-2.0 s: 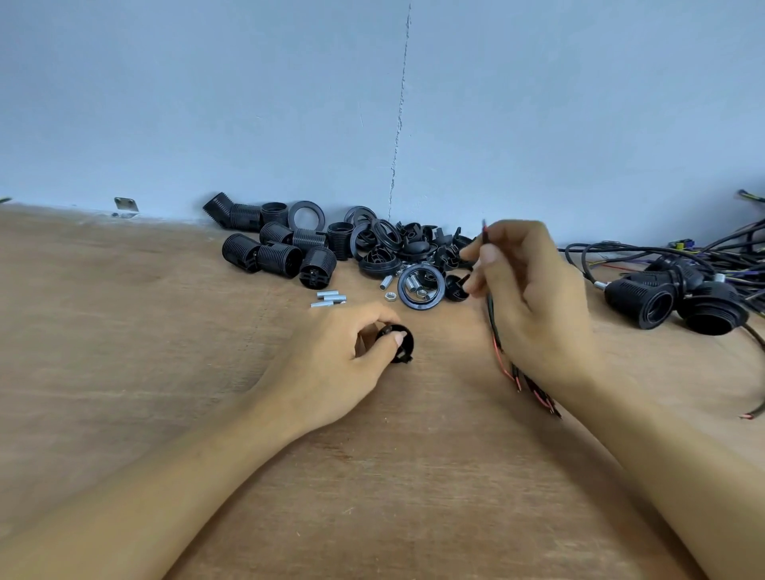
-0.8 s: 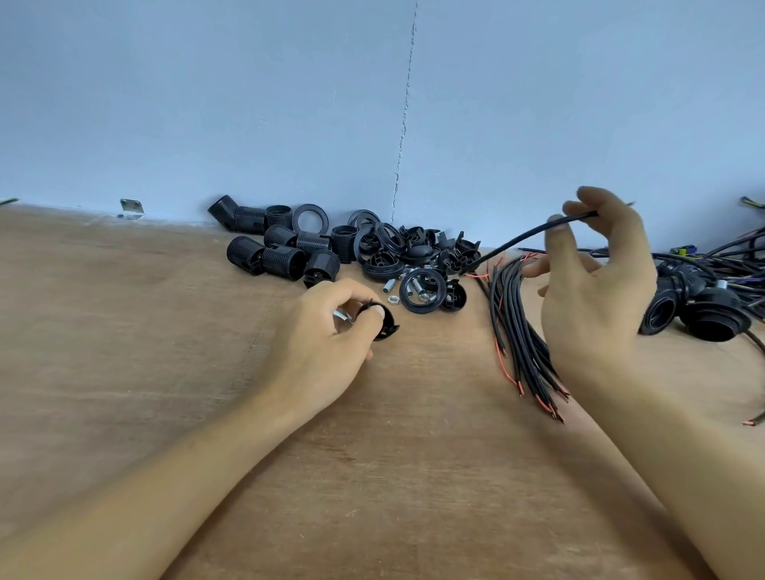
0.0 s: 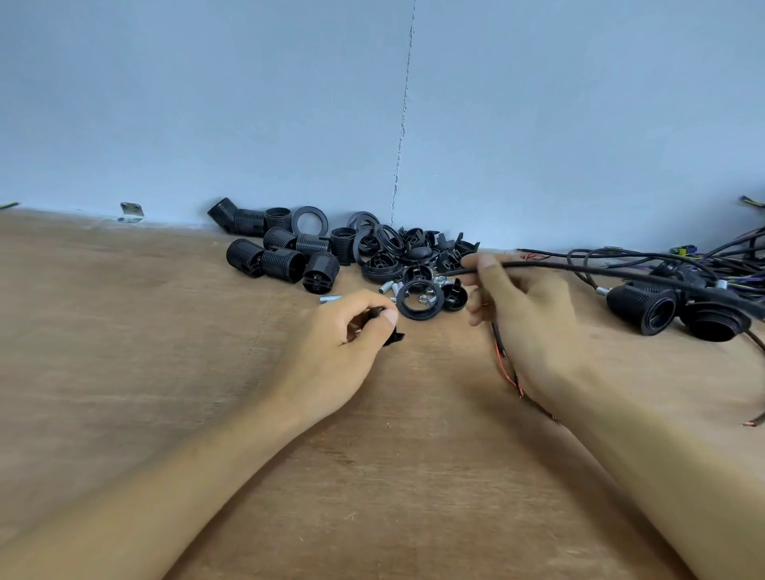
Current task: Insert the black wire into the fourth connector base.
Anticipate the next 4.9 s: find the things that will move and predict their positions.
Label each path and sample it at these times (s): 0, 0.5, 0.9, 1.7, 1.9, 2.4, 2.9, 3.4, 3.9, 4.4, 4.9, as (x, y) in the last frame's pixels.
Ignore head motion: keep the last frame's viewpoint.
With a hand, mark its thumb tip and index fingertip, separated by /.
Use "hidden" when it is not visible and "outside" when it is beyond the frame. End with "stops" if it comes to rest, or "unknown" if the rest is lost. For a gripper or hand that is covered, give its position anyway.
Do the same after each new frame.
black domed socket cap with metal stem: (380, 325) (386, 326) (378, 321) (414, 328) (420, 304) (418, 302) (418, 298) (396, 290) (364, 263) (355, 272) (391, 302)
black cable with red and black wires: (598, 270) (584, 244) (514, 232) (494, 245) (489, 262) (490, 263) (457, 274) (404, 325) (403, 286) (456, 278) (421, 317)
left hand: (390, 312)/(401, 320) (419, 328)/(402, 305) (376, 282)/(399, 310) (396, 342)/(407, 313) (397, 326)/(409, 313) (390, 313)/(404, 316) (394, 318)/(397, 311) (415, 325)/(411, 282) (379, 282)/(361, 267) (360, 274)/(364, 274) (401, 317)/(397, 299)
right hand: (486, 253)/(462, 271) (434, 286)/(433, 302) (428, 291)/(435, 315) (423, 288)/(423, 302) (433, 272)/(416, 291) (459, 260)/(451, 280) (470, 249)/(453, 279) (403, 292)/(387, 283) (435, 312)/(429, 323) (498, 290)/(480, 285) (429, 308)/(434, 319)

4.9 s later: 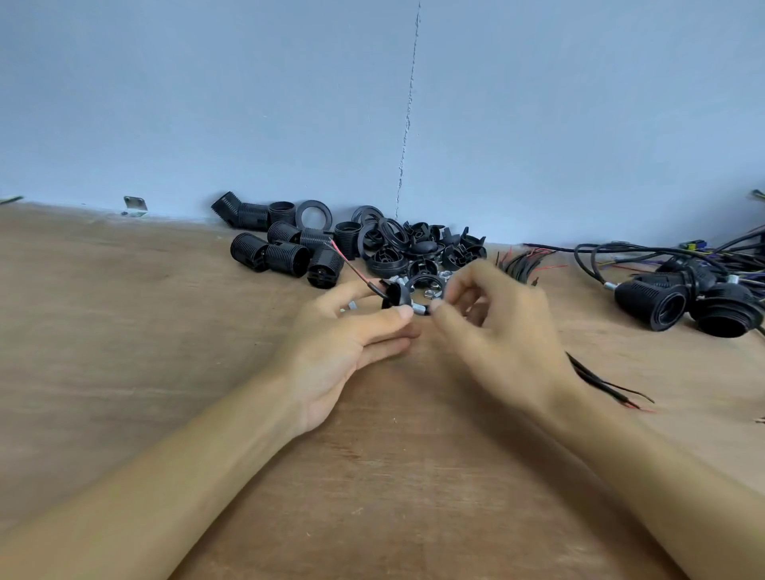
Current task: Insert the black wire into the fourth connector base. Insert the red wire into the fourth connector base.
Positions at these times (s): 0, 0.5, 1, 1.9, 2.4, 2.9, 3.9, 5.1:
black domed socket cap with metal stem: (397, 297) (428, 296) (464, 280) hidden hidden hidden (487, 318) (464, 331)
black cable with red and black wires: (427, 311) (459, 311) (537, 276) (559, 334) (573, 336) (598, 368) (575, 334) (559, 336)
black threaded connector base: (325, 267) (325, 267) (325, 267) (337, 254) (418, 316) (402, 311) (389, 310) (393, 322)
left hand: (407, 311)/(403, 293) (434, 314)/(433, 282) (390, 287)/(365, 255) (348, 262)/(327, 249) (406, 298)/(418, 289) (409, 348)/(406, 296) (413, 346)/(385, 294) (401, 350)/(417, 302)
right hand: (436, 303)/(441, 314) (434, 273)/(401, 289) (455, 263)/(443, 280) (418, 332)/(410, 319) (429, 323)/(425, 305) (459, 295)/(448, 285) (431, 299)/(434, 304) (407, 325)/(402, 304)

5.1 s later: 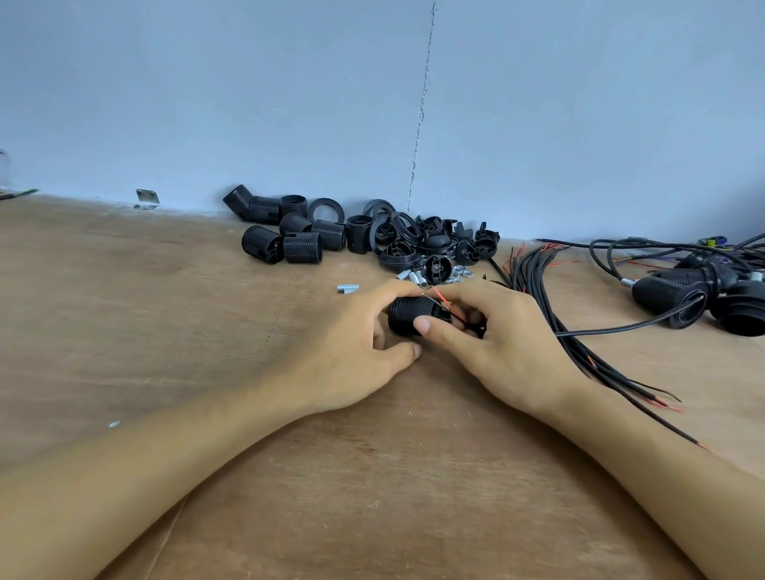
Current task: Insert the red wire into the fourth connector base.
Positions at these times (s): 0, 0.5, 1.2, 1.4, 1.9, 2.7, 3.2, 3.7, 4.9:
black domed socket cap with metal stem: (480, 326) (485, 319) (505, 315) (506, 313) (506, 313) (505, 315) (501, 313) (506, 306) (496, 316)
black cable with red and black wires: (580, 332) (578, 332) (604, 341) (600, 342) (603, 344) (600, 343) (595, 342) (600, 345) (598, 348)
black threaded connector base: (415, 316) (413, 306) (409, 299) (408, 300) (409, 300) (412, 302) (413, 304) (413, 303) (402, 303)
left hand: (416, 346)/(433, 296) (426, 325)/(422, 291) (415, 323)/(409, 285) (414, 324)/(407, 285) (417, 326)/(402, 282) (418, 328)/(408, 286) (421, 329)/(409, 287) (426, 329)/(409, 286) (409, 327)/(406, 289)
right hand: (422, 320)/(417, 299) (436, 294)/(429, 286) (446, 304)/(451, 314) (450, 304)/(457, 315) (450, 305)/(457, 313) (447, 306)/(453, 314) (431, 312)/(454, 312) (456, 283)/(455, 296) (441, 306)/(442, 315)

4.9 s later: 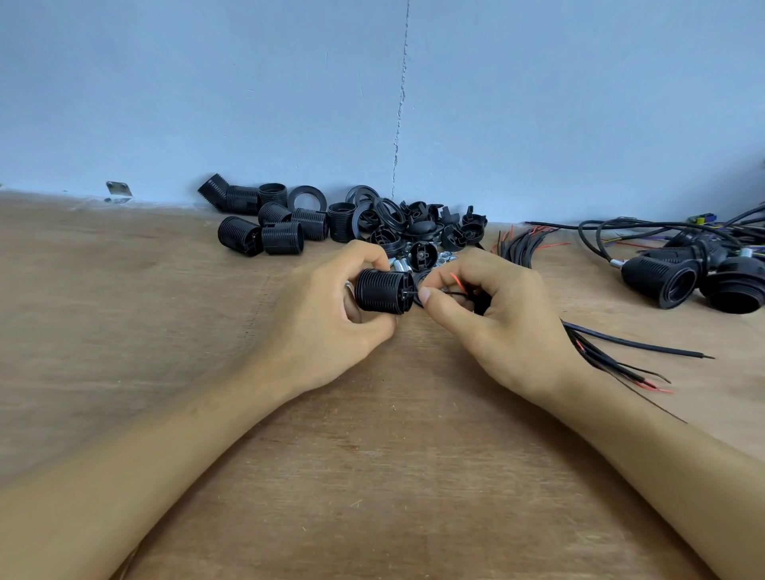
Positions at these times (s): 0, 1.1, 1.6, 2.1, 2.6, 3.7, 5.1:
left hand: (392, 316)/(388, 277) (394, 311)/(393, 272) (398, 316)/(398, 278) (398, 320)/(395, 280) (400, 319)/(396, 277) (406, 325)/(396, 286) (406, 314)/(390, 292)

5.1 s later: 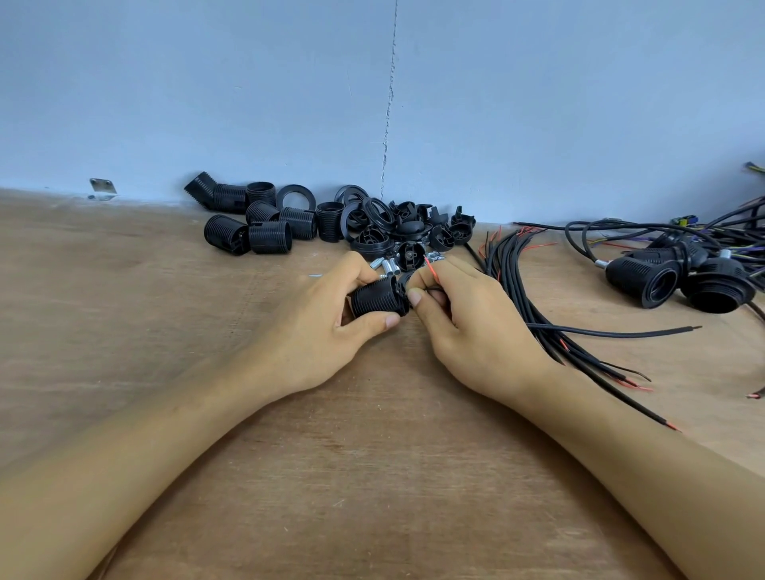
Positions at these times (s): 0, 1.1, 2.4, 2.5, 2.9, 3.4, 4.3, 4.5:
right hand: (413, 291)/(414, 297) (417, 286)/(415, 295) (415, 291)/(419, 303) (415, 290)/(418, 302) (413, 296)/(418, 303) (414, 291)/(417, 301) (417, 282)/(412, 282) (423, 279)/(409, 282)

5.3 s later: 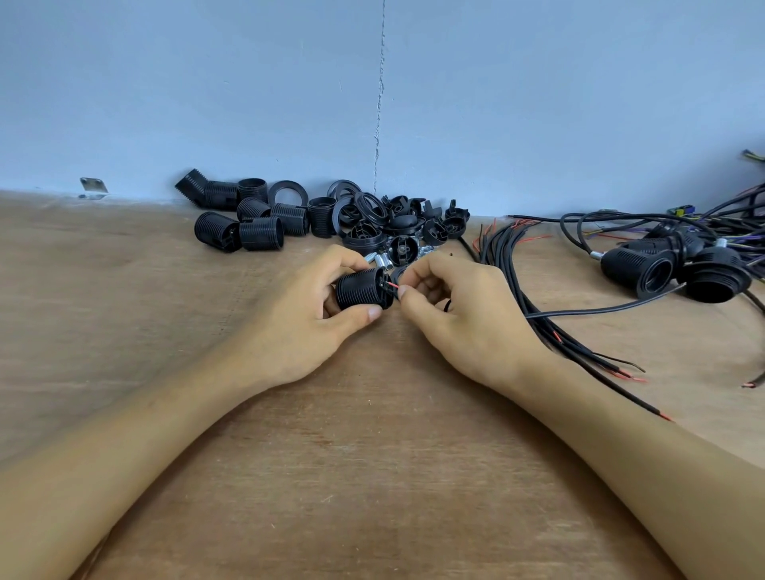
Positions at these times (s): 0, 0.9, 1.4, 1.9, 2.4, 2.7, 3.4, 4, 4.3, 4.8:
black domed socket cap with metal stem: (448, 306) (447, 301) (444, 300) (441, 301) (439, 301) (441, 296) (443, 297) (438, 305) (433, 305) (440, 306)
black cable with red and black wires: (553, 313) (558, 318) (562, 323) (560, 323) (558, 324) (562, 330) stops
left hand: (378, 309)/(373, 272) (381, 314)/(375, 275) (382, 315)/(369, 275) (384, 316)/(374, 273) (382, 315)/(372, 272) (377, 311)/(361, 272) (377, 309)/(357, 268) (377, 311)/(359, 269) (378, 315)/(355, 270) (373, 312)/(369, 260)
right hand: (402, 287)/(400, 293) (412, 289)/(399, 287) (408, 288)/(396, 282) (410, 290)/(402, 288) (407, 289)/(397, 285) stops

